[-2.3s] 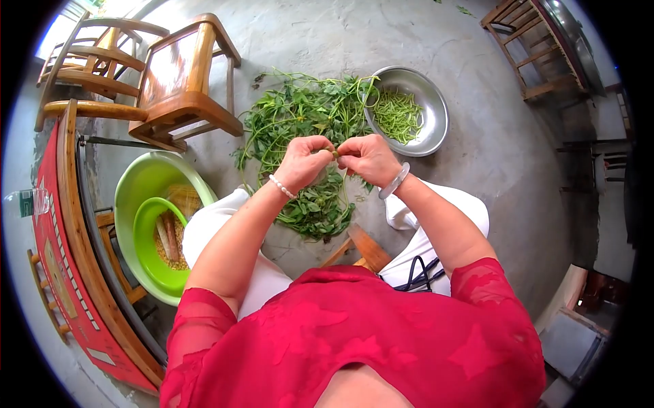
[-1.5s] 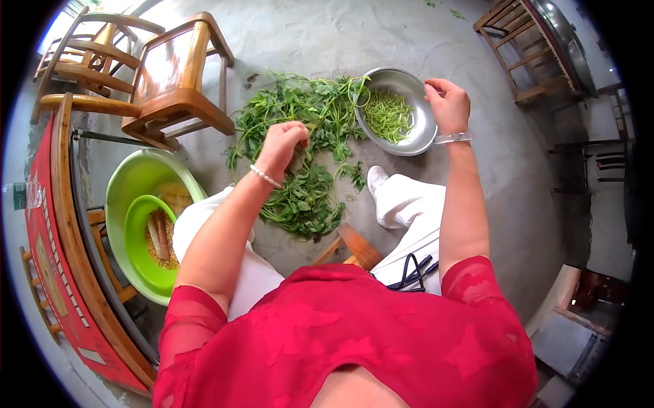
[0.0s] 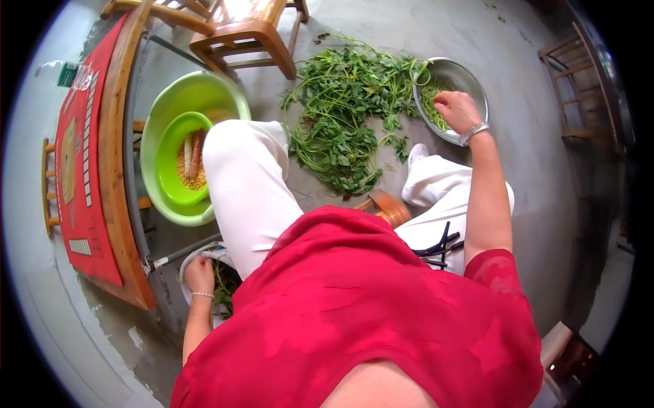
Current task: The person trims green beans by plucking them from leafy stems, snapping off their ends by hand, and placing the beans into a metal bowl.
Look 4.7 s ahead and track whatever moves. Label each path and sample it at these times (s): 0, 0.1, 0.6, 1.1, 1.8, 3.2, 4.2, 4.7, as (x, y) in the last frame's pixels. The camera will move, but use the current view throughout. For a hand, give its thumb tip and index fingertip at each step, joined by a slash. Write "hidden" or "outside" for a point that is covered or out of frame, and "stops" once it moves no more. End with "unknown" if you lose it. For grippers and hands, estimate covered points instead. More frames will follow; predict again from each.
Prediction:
thin green stalk with leaves: hidden hidden hidden hidden (376, 136) (371, 81) (376, 84) (382, 68)
left hand: (208, 259)/(205, 260) (196, 235)/(195, 237) (302, 90)/(295, 90) (324, 109)/(329, 95) (313, 117)/(317, 100) (374, 86)/(370, 87) (370, 85)/(369, 84) (372, 67)/(376, 68)
right hand: (438, 105)/(437, 101) (441, 106)/(439, 103) (424, 97)/(424, 95) (399, 145)/(398, 144) (372, 137)/(378, 135) (374, 92)/(365, 76) (381, 86)/(383, 87) (394, 61)/(389, 59)

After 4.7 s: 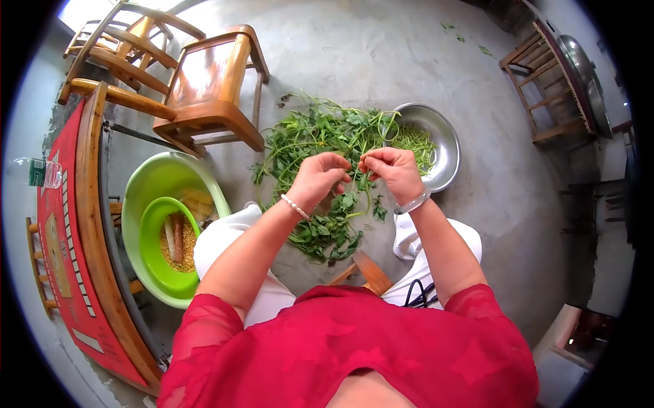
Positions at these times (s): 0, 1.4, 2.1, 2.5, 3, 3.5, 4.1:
thin green stalk with leaves: (355, 169) (349, 179) (369, 160) (378, 154) (363, 169) (362, 172) (368, 173)
left hand: (345, 170)/(349, 169) (345, 179)/(344, 181) (328, 170)/(326, 172) (335, 162)/(335, 155) (348, 178)/(348, 175) (356, 178)/(355, 175) (361, 178)/(358, 176)
right hand: (367, 160)/(362, 157) (353, 184)/(352, 173) (412, 135)/(413, 129) (415, 134)/(416, 128) (385, 158)/(383, 145) (366, 169)/(364, 167) (433, 133)/(438, 119)

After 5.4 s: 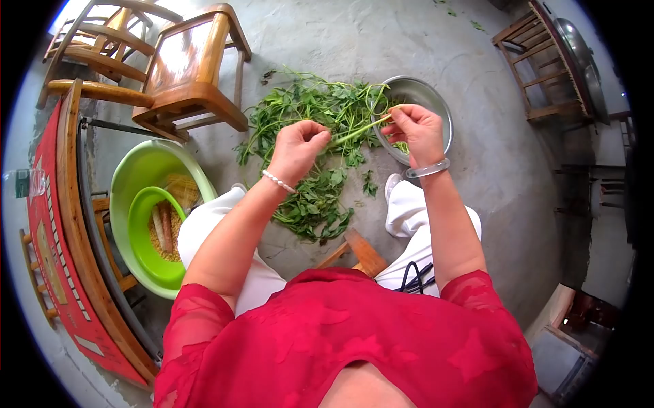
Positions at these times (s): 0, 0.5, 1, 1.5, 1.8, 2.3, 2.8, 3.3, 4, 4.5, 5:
thin green stalk with leaves: (360, 130) (393, 96) (373, 126) (358, 128) (349, 151) (352, 145) (356, 148) (351, 143) (347, 148) (344, 144) (400, 112)
left hand: (327, 133)/(325, 136) (241, 95)/(250, 99) (259, 88)/(259, 81) (337, 150)/(334, 147) (337, 156)/(336, 152) (346, 155)/(343, 154) (346, 158)/(342, 157) (348, 150)/(344, 149) (343, 141)/(341, 137) (323, 126)/(324, 132) (307, 115)/(299, 121)
right hand: (394, 109)/(390, 112) (457, 95)/(450, 95) (428, 93)/(419, 93) (392, 115)/(392, 104) (365, 150)/(363, 147) (360, 135)/(358, 134) (443, 98)/(447, 88) (354, 141)/(353, 141) (355, 138)/(352, 142) (376, 120)/(373, 124) (436, 95)/(434, 93)

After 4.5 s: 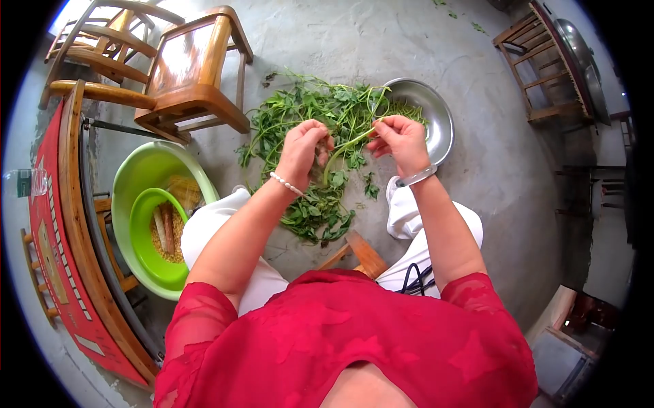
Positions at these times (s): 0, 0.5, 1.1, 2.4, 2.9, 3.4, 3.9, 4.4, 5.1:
thin green stalk with leaves: (345, 146) (401, 114) (363, 135) (364, 140) (357, 136) (351, 141) (352, 140) (357, 147) (399, 117)
left hand: (324, 129)/(325, 134) (308, 118)/(300, 123) (337, 146)/(335, 144) (348, 158)/(345, 157) (351, 152)/(346, 150) (347, 139)/(343, 126) (346, 141)/(344, 141) (346, 144)/(346, 142) (302, 116)/(304, 123)
right hand: (377, 122)/(374, 126) (436, 97)/(434, 95) (398, 113)/(400, 102) (421, 100)/(419, 95) (360, 137)/(359, 137) (358, 145)/(357, 145) (359, 139)/(355, 139) (368, 131)/(364, 134) (419, 104)/(414, 104)

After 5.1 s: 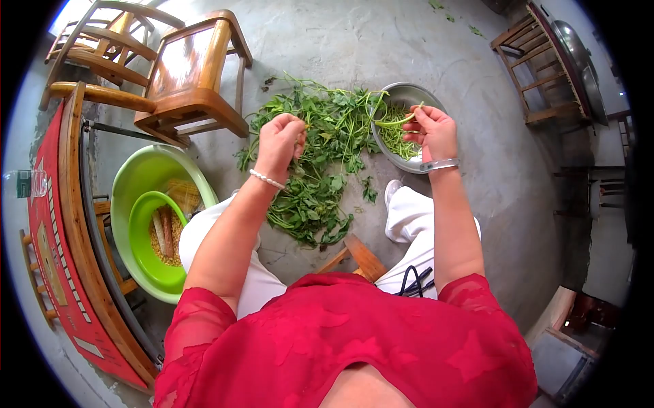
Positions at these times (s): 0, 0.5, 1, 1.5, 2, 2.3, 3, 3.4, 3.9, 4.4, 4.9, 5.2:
thin green stalk with leaves: (396, 121) (367, 140) (351, 143) (355, 141) (355, 143) (343, 145) (354, 141) (363, 148) (360, 140) (354, 145) (350, 149) (354, 143)
left hand: (301, 121)/(303, 127) (344, 153)/(345, 142) (338, 146)/(337, 143) (349, 153)/(347, 152) (348, 155)/(346, 151) (331, 137)/(329, 139) (341, 145)/(344, 156) (351, 157)/(352, 167) (349, 149)/(352, 154) (350, 142)/(350, 138) (348, 143)/(347, 149) (340, 140)/(338, 146)
right hand: (416, 108)/(411, 108) (386, 121)/(381, 124) (368, 149)/(366, 141) (365, 137)/(361, 140) (361, 141)/(356, 142) (354, 157)/(352, 151) (367, 140)/(363, 140) (384, 125)/(379, 125) (404, 122)/(403, 117) (361, 149)/(363, 145) (352, 154)/(352, 153) (374, 134)/(371, 135)

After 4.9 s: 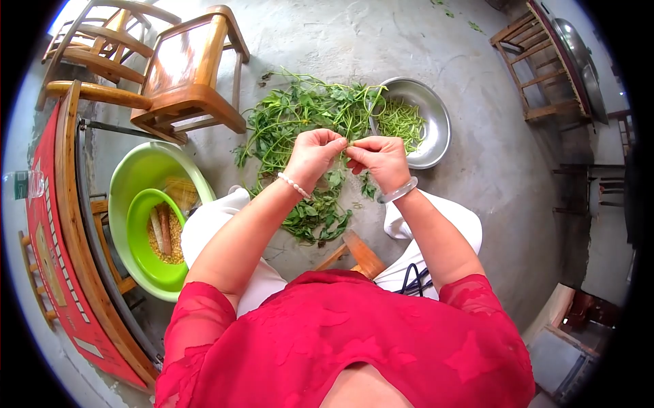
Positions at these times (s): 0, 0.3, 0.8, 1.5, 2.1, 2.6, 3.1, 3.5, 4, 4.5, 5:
thin green stalk with leaves: (348, 145) (352, 139) (321, 157) (223, 196) hidden hidden hidden hidden hidden hidden hidden
long branching leafy vine: hidden hidden hidden hidden hidden hidden hidden (281, 168) (291, 172) (310, 155) (298, 120)
left hand: (346, 139)/(345, 144) (338, 135)/(336, 141) (332, 139)/(329, 146) (208, 147)/(216, 153) (207, 347)/(204, 347) (211, 342)/(208, 346) (237, 167)/(230, 145) (272, 172)/(256, 165) (290, 184)/(290, 185) (318, 136)/(312, 142) (279, 105)/(286, 109)
right hand: (350, 149)/(350, 148) (372, 129)/(369, 130) (443, 108)/(449, 100) (424, 116)/(421, 110) (390, 137)/(389, 132) (392, 143)/(390, 136) (382, 150)/(380, 144) (375, 158)/(374, 150) (370, 165)/(369, 158) (375, 160)/(375, 153) (382, 156)/(384, 150)

